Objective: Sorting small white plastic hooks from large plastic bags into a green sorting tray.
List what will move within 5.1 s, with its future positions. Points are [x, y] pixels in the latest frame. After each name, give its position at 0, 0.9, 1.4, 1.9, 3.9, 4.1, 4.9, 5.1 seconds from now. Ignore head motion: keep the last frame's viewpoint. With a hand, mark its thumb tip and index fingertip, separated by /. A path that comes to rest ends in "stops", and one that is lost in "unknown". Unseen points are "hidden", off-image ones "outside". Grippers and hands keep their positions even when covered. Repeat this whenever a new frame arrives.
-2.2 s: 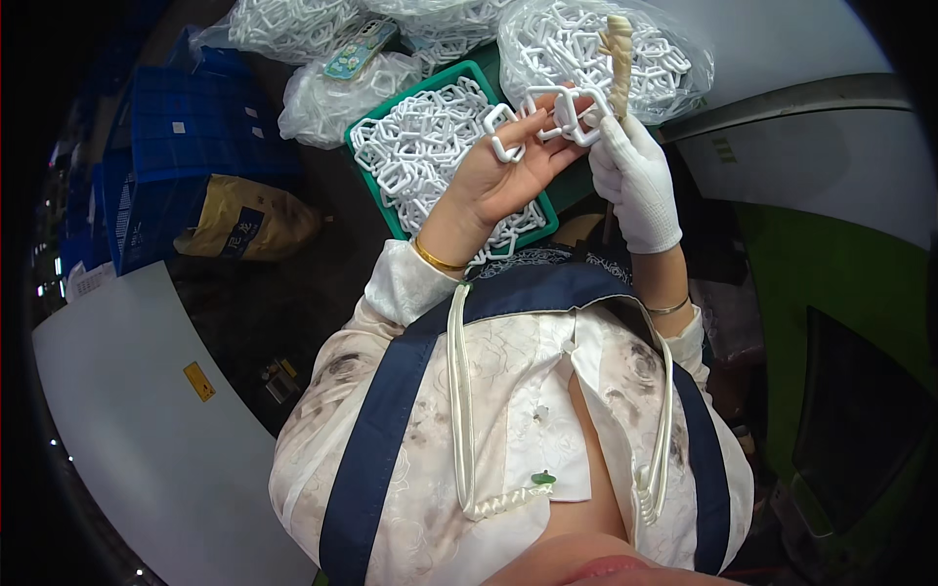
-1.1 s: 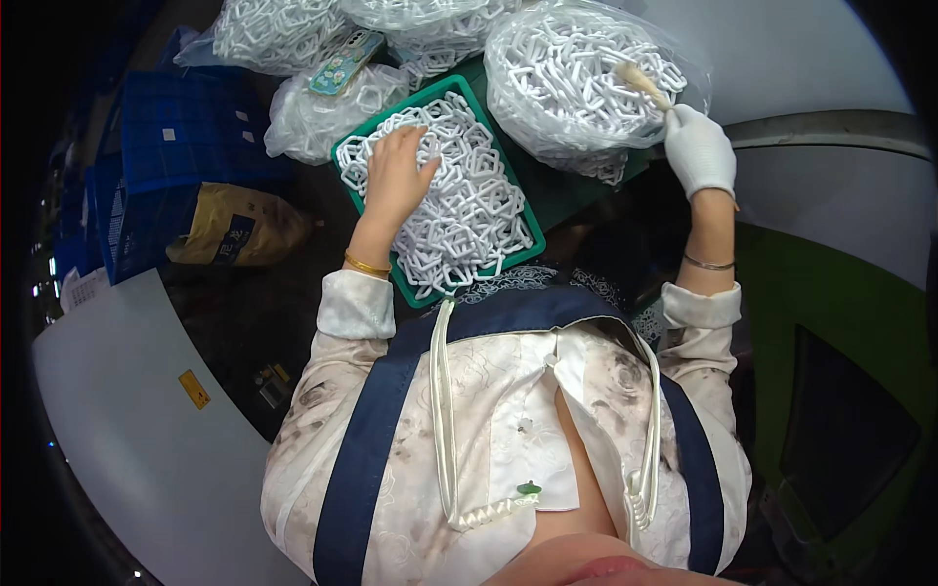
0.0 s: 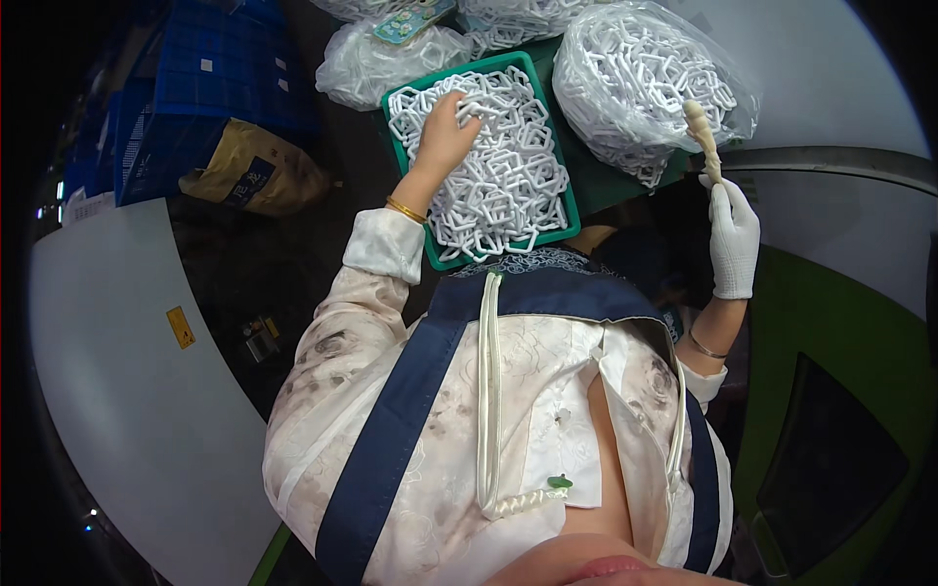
tape-wrapped wooden stick tool: [706, 145] [636, 94] [667, 108] [606, 130] [754, 156] [751, 126] [770, 111] [777, 119]
bunch of white plastic hooks: [467, 113] [585, 148] [611, 142] [571, 118] hidden hidden hidden hidden
left hand: [478, 117]/[470, 98] [581, 163]/[596, 123] [605, 154]/[612, 121] [587, 102]/[598, 91] [643, 56]/[664, 28] [606, 29]/outside [688, 98]/[700, 79] [677, 138]/[691, 116]
right hand: [717, 185]/[704, 178] [616, 147]/[620, 136] [616, 160]/[624, 139] [631, 175]/[622, 171] [738, 174]/[730, 175] [731, 135]/[717, 150] [746, 131]/[738, 131] [753, 139]/[744, 139]

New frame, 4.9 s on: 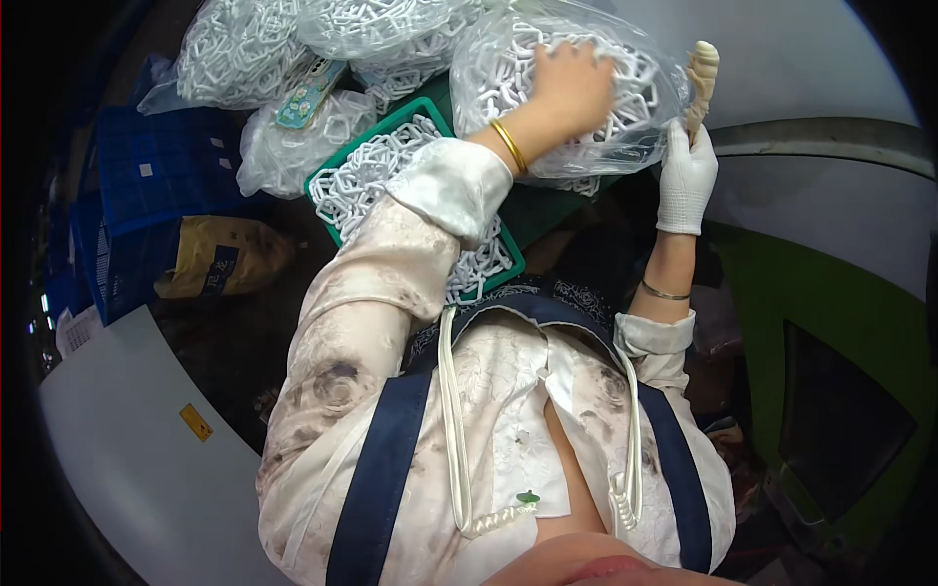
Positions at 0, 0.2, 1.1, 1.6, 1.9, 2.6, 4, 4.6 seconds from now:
tape-wrapped wooden stick tool: [701, 88] [711, 96] [701, 93] [708, 103] [692, 95] [592, 117] [611, 164] [587, 166]
left hand: [606, 98]/[615, 71] [603, 146]/[614, 117] [604, 95]/[602, 57] [545, 101]/[544, 75] [589, 127]/[596, 100] [478, 129]/[477, 119] [440, 187]/[434, 173] [426, 173]/[433, 163]
right hand: [677, 119]/[669, 119] [687, 127]/[677, 127] [679, 128]/[674, 133] [689, 136]/[685, 140] [675, 133]/[671, 137] [631, 140]/[633, 139] [633, 203]/[628, 197] [612, 204]/[608, 200]

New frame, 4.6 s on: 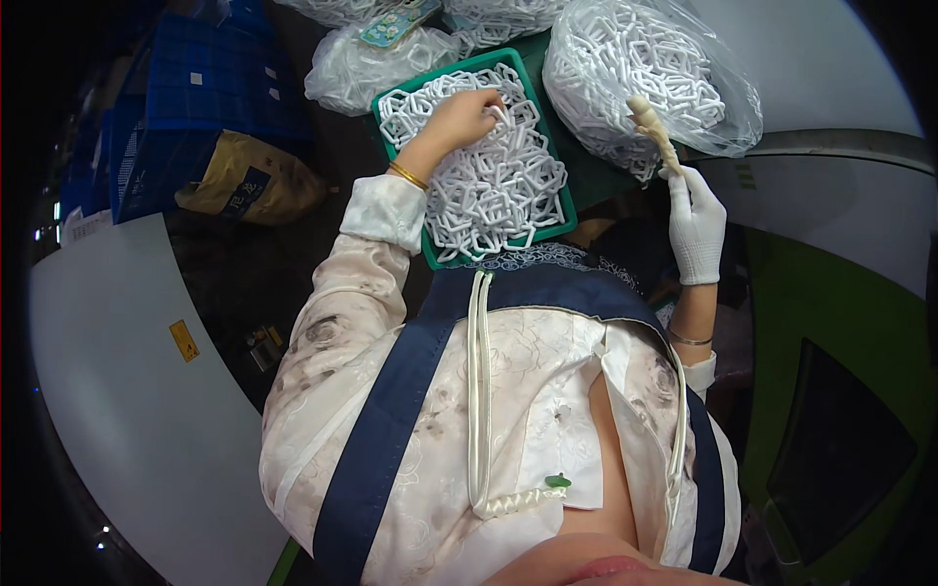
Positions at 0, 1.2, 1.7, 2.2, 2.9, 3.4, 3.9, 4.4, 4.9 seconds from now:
tape-wrapped wooden stick tool: [657, 135] [618, 142] [579, 110] [589, 84] [613, 93] [678, 87] [623, 119] [760, 151] [746, 156]
bunch of white plastic hooks: [495, 114] [490, 103] [521, 102] [583, 139] [584, 129] [586, 121] [573, 117] hidden hidden
left hand: [493, 119]/[500, 112] [480, 105]/[490, 91] [522, 106]/[530, 87] [564, 134]/[581, 96] [592, 110]/[627, 109] [586, 110]/[615, 96] [569, 108]/[596, 82] [619, 41]/outside [449, 102]/[447, 91]
right hand: [675, 173]/[670, 171] [641, 178]/[636, 175] [584, 156]/[578, 154] [575, 155]/[590, 140] [602, 147]/[598, 138] [613, 139]/[643, 131] [646, 163]/[639, 167] [744, 195]/[727, 188] [734, 196]/[719, 192]

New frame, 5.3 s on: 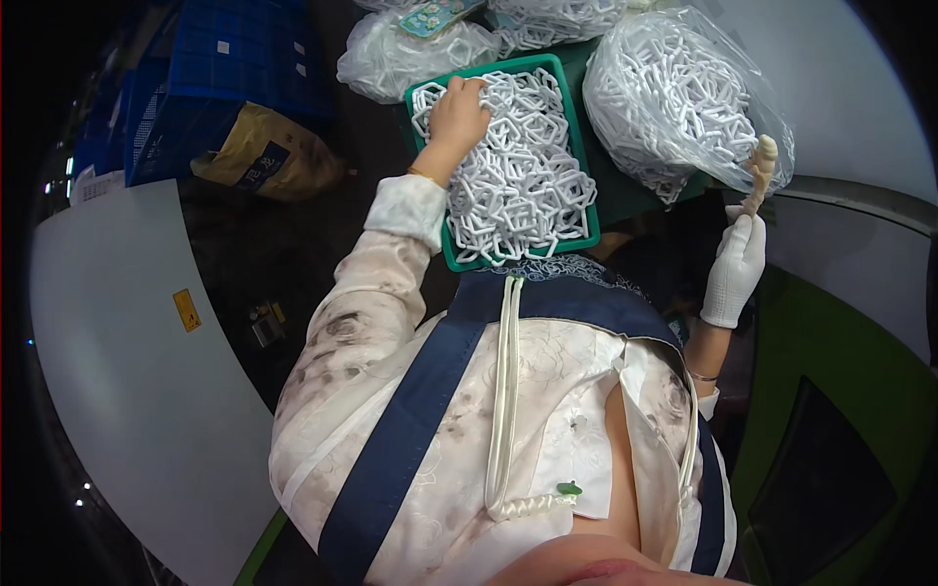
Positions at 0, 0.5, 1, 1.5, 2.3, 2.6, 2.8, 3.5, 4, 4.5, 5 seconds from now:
tape-wrapped wooden stick tool: [761, 174] [746, 171] [743, 178] [598, 139] [615, 138] [699, 146] [642, 119] [908, 284] [703, 124] [701, 92] [772, 133]
bunch of white plastic hooks: hidden [498, 104] [500, 101] [566, 130] [593, 139] [606, 142] [616, 161] [629, 34] hidden hidden hidden
left hand: [487, 110]/[487, 91] [490, 103]/[490, 92] [496, 101]/[501, 89] [565, 132]/[581, 113] [603, 133]/[614, 127] [619, 133]/[641, 142] [640, 143]/[667, 144] [693, 4]/outside [616, 50]/[608, 3] [528, 127]/[519, 87] [514, 122]/[519, 105]
right hand: [745, 218]/[728, 212] [734, 214]/[718, 210] [729, 220]/[713, 216] [624, 189]/[613, 183] [622, 191]/[627, 179] [662, 183]/[664, 174] [629, 181]/[638, 164] [865, 228]/[867, 214] [736, 156]/[733, 153] [723, 123]/[726, 127] [786, 169]/[786, 169]

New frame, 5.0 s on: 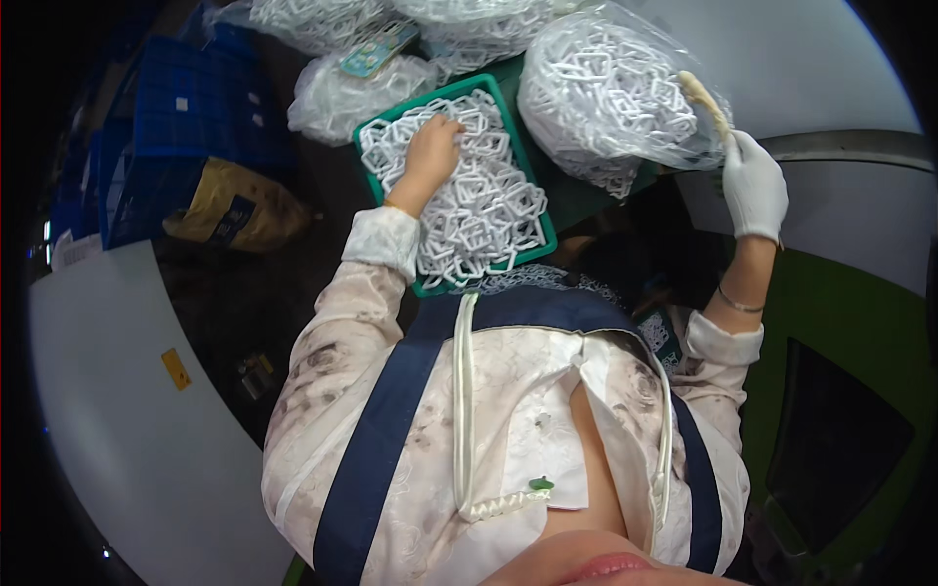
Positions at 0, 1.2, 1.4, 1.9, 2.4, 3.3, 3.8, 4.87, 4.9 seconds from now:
tape-wrapped wooden stick tool: [708, 105] [656, 144] [644, 144] [524, 138] [584, 116] [648, 113] [620, 117] [738, 164] [736, 162]
bunch of white plastic hooks: hidden [463, 113] [479, 106] [517, 133] [561, 159] [571, 152] [584, 150] hidden hidden
left hand: [457, 148]/[459, 130] [458, 118]/[465, 103] [473, 126]/[485, 117] [505, 139]/[513, 122] [561, 159]/[564, 133] [556, 139]/[587, 131] [568, 134]/[592, 125] [631, 96]/[641, 73] [635, 89]/[642, 65]
right hand: [728, 138]/[728, 138] [674, 183]/[674, 172] [666, 185]/[666, 173] [562, 183]/[553, 173] [567, 177]/[583, 167] [597, 167]/[612, 150] [605, 164]/[631, 158] [732, 199]/[720, 192] [731, 198]/[718, 191]

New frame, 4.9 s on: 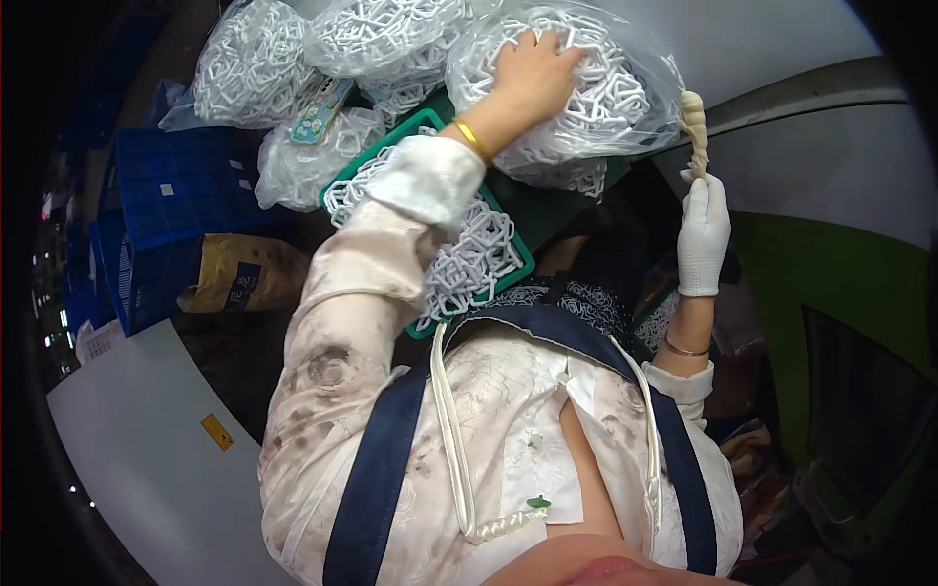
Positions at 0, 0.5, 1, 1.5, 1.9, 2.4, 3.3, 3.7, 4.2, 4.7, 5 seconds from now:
tape-wrapped wooden stick tool: [696, 136] [685, 143] [665, 134] [665, 139] [679, 164] [625, 152] [555, 173] [519, 151] [507, 178] [509, 132] [484, 145]
bunch of white plastic hooks: hidden hidden hidden hidden hidden hidden [416, 182] [418, 183] [448, 197] [485, 185] [505, 194]
left hand: [575, 85]/[577, 57] [555, 75]/[540, 48] [564, 81]/[565, 47] [558, 92]/[548, 53] [454, 125]/[447, 114] [489, 229]/[478, 206] [419, 189]/[422, 175] [414, 189]/[418, 172] [444, 208]/[447, 192] [478, 180]/[481, 159] [486, 188]/[493, 165]
right hand: [697, 177]/[685, 171] [691, 184]/[677, 180] [674, 178]/[660, 176] [674, 188]/[663, 184] [682, 208]/[667, 202] [636, 200]/[627, 193] [578, 214]/[569, 210] [544, 193]/[533, 192] [538, 209]/[528, 209] [501, 208]/[508, 192] [500, 205]/[516, 186]

